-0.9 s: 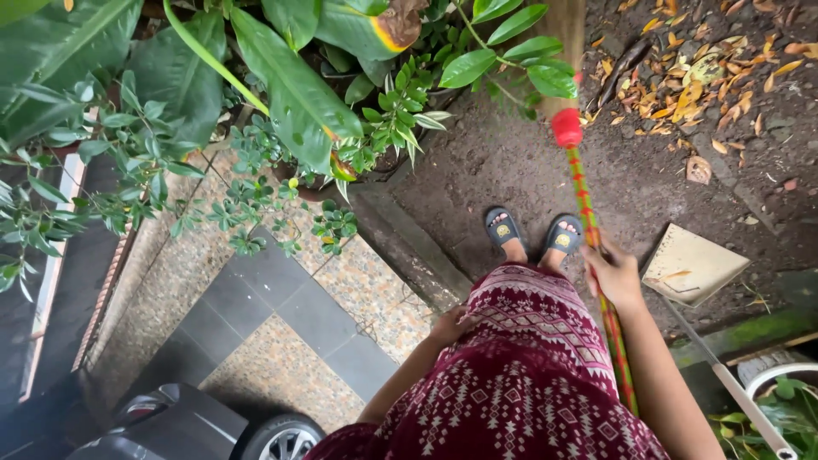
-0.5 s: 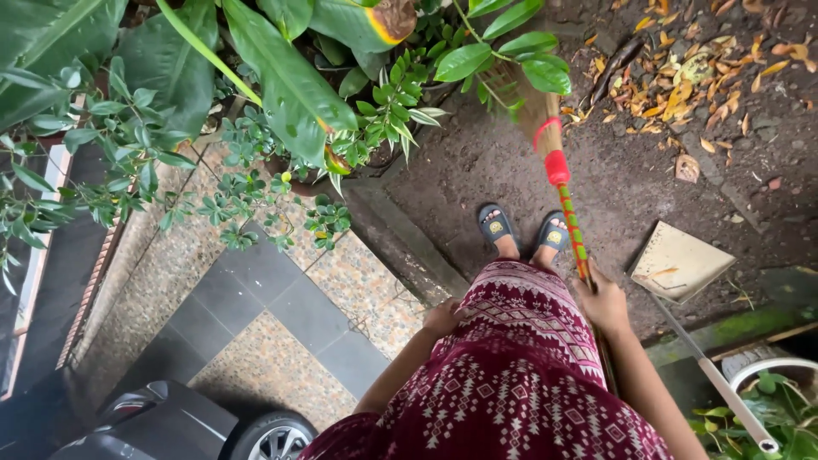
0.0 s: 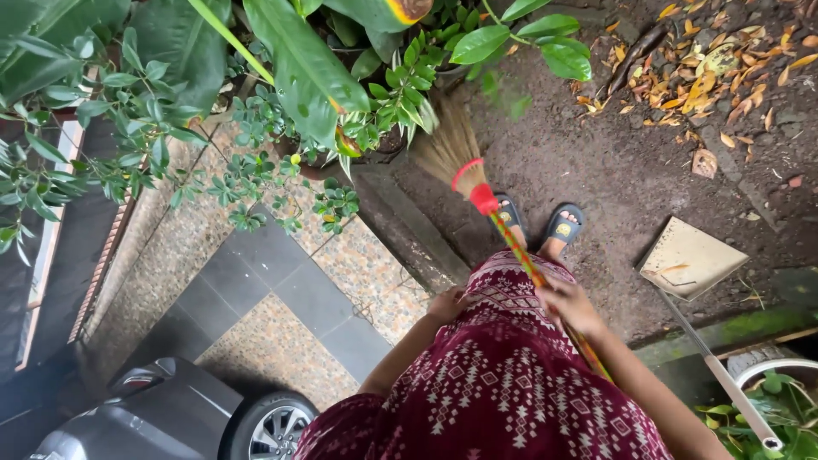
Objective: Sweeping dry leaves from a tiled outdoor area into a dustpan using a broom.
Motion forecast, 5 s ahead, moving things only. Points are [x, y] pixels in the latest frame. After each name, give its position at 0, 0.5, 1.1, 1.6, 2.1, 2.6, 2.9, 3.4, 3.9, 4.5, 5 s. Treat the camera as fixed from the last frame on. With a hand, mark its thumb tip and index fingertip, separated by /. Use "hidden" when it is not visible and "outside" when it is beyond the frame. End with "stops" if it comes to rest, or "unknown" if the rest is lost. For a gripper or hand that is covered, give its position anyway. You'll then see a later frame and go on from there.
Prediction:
straw broom with red collar and striped handle: [501, 226] [515, 227] [534, 205] [510, 225] [564, 201] [523, 211] [512, 239] [512, 239] [531, 231] [535, 201] [549, 146]
left hand: [474, 299]/[468, 292] [470, 302]/[462, 294] [471, 296]/[462, 287] [524, 243]/[522, 253] [583, 236]/[574, 234] [554, 245]/[544, 245] [549, 279]/[534, 275] [546, 275]/[539, 279] [562, 269]/[554, 269] [565, 233]/[555, 234] [568, 188]/[552, 182]
right hand: [540, 291]/[535, 276] [551, 295]/[547, 273] [564, 280]/[565, 263] [546, 295]/[542, 273] [583, 279]/[583, 260] [552, 283]/[550, 265] [540, 319]/[543, 293] [540, 312]/[543, 290] [557, 313]/[559, 286] [555, 266]/[555, 247] [555, 212]/[559, 191]

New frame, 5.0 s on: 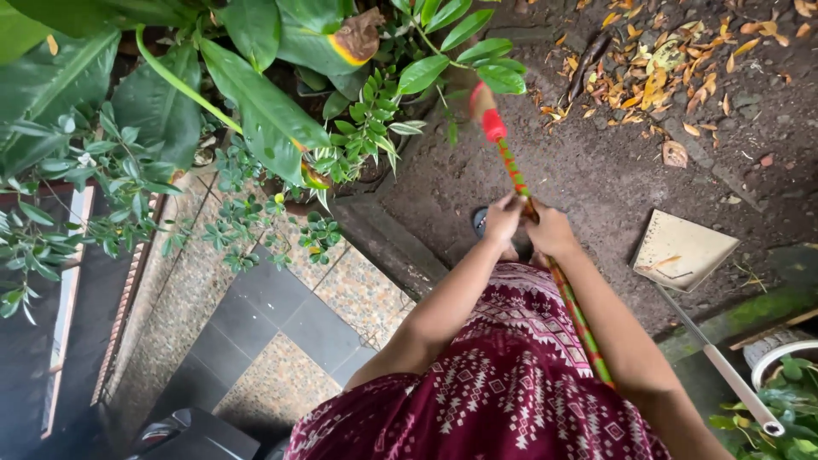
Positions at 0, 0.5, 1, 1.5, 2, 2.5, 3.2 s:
straw broom with red collar and striped handle: [509, 160] [522, 149] [578, 159] [560, 221] [659, 212] [700, 194] [612, 176]
left hand: [531, 196]/[519, 193] [543, 197]/[531, 180] [508, 244]/[503, 228] [469, 310]/[468, 319] [465, 312]/[464, 311] [445, 315]/[445, 314] [439, 308]/[438, 304]
right hand: [523, 220]/[526, 200] [529, 209]/[530, 196] [590, 219]/[590, 210] [573, 266]/[576, 274] [664, 272]/[663, 260] [713, 252]/[716, 259] [611, 223]/[615, 234]

